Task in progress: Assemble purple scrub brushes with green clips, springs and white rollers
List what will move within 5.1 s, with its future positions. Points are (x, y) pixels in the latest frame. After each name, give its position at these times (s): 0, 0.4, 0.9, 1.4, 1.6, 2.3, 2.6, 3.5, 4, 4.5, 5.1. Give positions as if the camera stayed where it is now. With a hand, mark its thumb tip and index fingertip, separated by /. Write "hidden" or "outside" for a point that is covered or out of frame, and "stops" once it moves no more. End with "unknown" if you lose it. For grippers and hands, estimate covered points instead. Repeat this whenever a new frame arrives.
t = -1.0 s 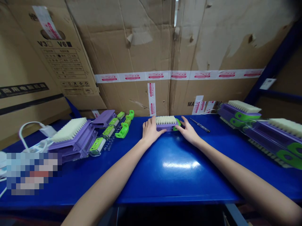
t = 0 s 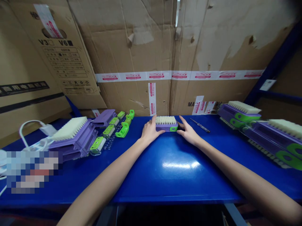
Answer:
green plastic clip: (97, 144) (97, 144) (97, 144) (97, 144) (97, 144) (97, 144) (97, 144) hidden hidden (154, 125) (153, 123)
white roller in clear holder: (100, 147) (100, 147) (100, 147) (100, 147) (100, 147) (100, 147) (100, 147) hidden hidden (155, 127) (153, 126)
left hand: (164, 131)/(156, 115) (164, 130)/(156, 116) (172, 134)/(162, 118) (172, 135)/(167, 121) (172, 135)/(168, 122) (151, 123)/(146, 123) (135, 127)/(130, 130) (100, 140)/(103, 140) (118, 129)/(119, 130) (151, 132)/(152, 129) (108, 142)/(105, 142)
right hand: (177, 131)/(179, 115) (176, 130)/(179, 115) (177, 129)/(177, 115) (173, 133)/(172, 118) stops

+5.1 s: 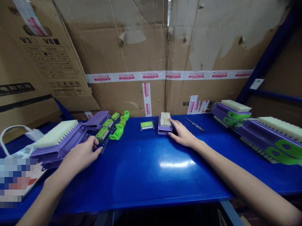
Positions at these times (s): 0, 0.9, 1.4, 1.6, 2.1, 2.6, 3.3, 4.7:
purple scrub brush with white bristles: (165, 123) (165, 123) (165, 123) (165, 122) (167, 118) stops
green plastic clip: (147, 124) (147, 124) (147, 124) (147, 124) hidden hidden (150, 126) (161, 129)
metal coil spring: hidden (103, 144) (136, 123) (150, 119) (159, 120) (158, 129) (158, 129) hidden
left hand: (101, 145)/(98, 146) (100, 139)/(96, 140) (132, 131)/(130, 134) (144, 129)/(145, 131) (155, 127)/(155, 128) (154, 130)/(156, 126) (150, 127)/(149, 126) (157, 130)/(159, 128)
right hand: (169, 133)/(168, 119) (169, 133)/(168, 119) (168, 132)/(168, 119) (167, 132)/(168, 118) (169, 127)/(172, 116) (167, 130)/(165, 120) (164, 133)/(160, 126) (169, 127)/(165, 121)

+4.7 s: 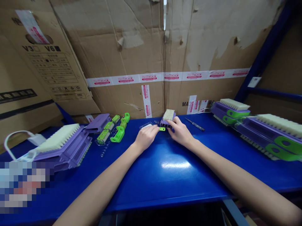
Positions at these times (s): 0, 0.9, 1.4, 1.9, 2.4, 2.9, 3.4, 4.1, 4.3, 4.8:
left hand: (158, 131)/(160, 129) (161, 136)/(162, 135) (158, 134)/(162, 131) (159, 132)/(161, 125) (160, 131)/(159, 129) (165, 132)/(165, 133) (161, 130)/(161, 130) (163, 133)/(160, 129) (163, 132)/(161, 126) (161, 132)/(161, 124)
right hand: (169, 127)/(166, 122) (166, 127)/(164, 130) (165, 127)/(163, 129) (166, 127)/(166, 124) (167, 127)/(172, 124) (165, 122)/(163, 125) (162, 132)/(162, 128) (164, 131)/(164, 126) stops

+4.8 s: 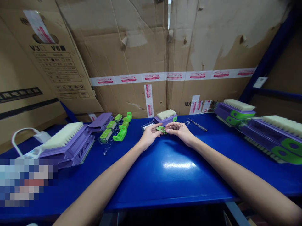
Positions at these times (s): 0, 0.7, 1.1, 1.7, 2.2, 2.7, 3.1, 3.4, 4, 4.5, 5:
metal coil spring: (178, 126) (175, 127) (175, 127) (174, 130) (173, 130) (172, 131) (173, 132) (172, 133) (173, 132) (165, 139) (169, 134)
left hand: (163, 132)/(163, 124) (163, 133)/(159, 128) (163, 133)/(164, 126) (161, 130)/(162, 124) (161, 130)/(162, 124) (160, 132)/(162, 126) (161, 132)/(163, 127) (162, 132)/(164, 127) stops
right hand: (166, 131)/(166, 126) (164, 133)/(164, 129) (164, 133)/(163, 128) (164, 132)/(163, 129) (164, 133)/(162, 129) (163, 133)/(162, 130) (163, 134)/(161, 131) (163, 133)/(161, 130) (164, 133)/(162, 130) (165, 134)/(164, 133) (166, 135)/(162, 131)

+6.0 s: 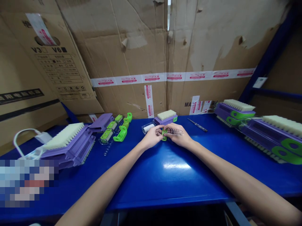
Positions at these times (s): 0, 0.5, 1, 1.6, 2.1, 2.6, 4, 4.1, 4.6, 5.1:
green plastic clip: (164, 134) (163, 135) (161, 135) (162, 135) (162, 134) (162, 134) (163, 131) (162, 131) (161, 129) (159, 129)
metal coil spring: (174, 132) (171, 132) (168, 132) (169, 129) (171, 133) (167, 135) (168, 130) (171, 133) (174, 130) (172, 120)
left hand: (164, 138)/(167, 128) (164, 135)/(167, 127) (163, 134)/(166, 127) (162, 135)/(165, 126) (164, 136)/(166, 126) (165, 135)/(166, 126) (167, 140)/(165, 125) (167, 139)/(165, 125) (165, 137)/(163, 127) (164, 133)/(159, 124)
right hand: (165, 133)/(164, 132) (166, 133)/(163, 131) (164, 132)/(161, 129) (163, 132)/(162, 130) (167, 134)/(165, 130) (164, 133)/(165, 132) (165, 133)/(163, 130) (165, 134)/(164, 130) (164, 131)/(166, 129) (165, 129)/(166, 123)

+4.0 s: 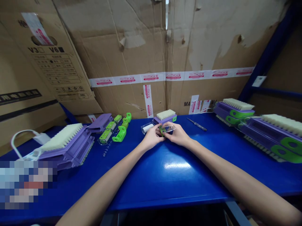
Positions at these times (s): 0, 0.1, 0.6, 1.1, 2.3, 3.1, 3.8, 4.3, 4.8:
green plastic clip: (162, 131) (162, 131) (161, 129) (158, 129) (140, 124) (141, 126) (148, 127) (152, 127) (154, 124)
white roller in clear holder: (147, 128) (147, 128) (147, 128) (145, 127) (143, 125) (144, 125) (141, 124) stops
metal coil spring: (168, 129) (170, 133) (173, 130) (171, 119) (152, 122) (152, 124) (154, 124) hidden hidden
left hand: (166, 139)/(164, 124) (167, 139)/(164, 125) (165, 137)/(162, 126) (163, 132)/(158, 124) (146, 122)/(140, 120) (146, 125)/(140, 123) (155, 131)/(147, 123) (157, 130)/(152, 122) (158, 129)/(155, 121)
right hand: (165, 133)/(162, 129) (165, 134)/(163, 130) (163, 131)/(165, 129) (165, 129)/(165, 123) (174, 123)/(173, 119) stops

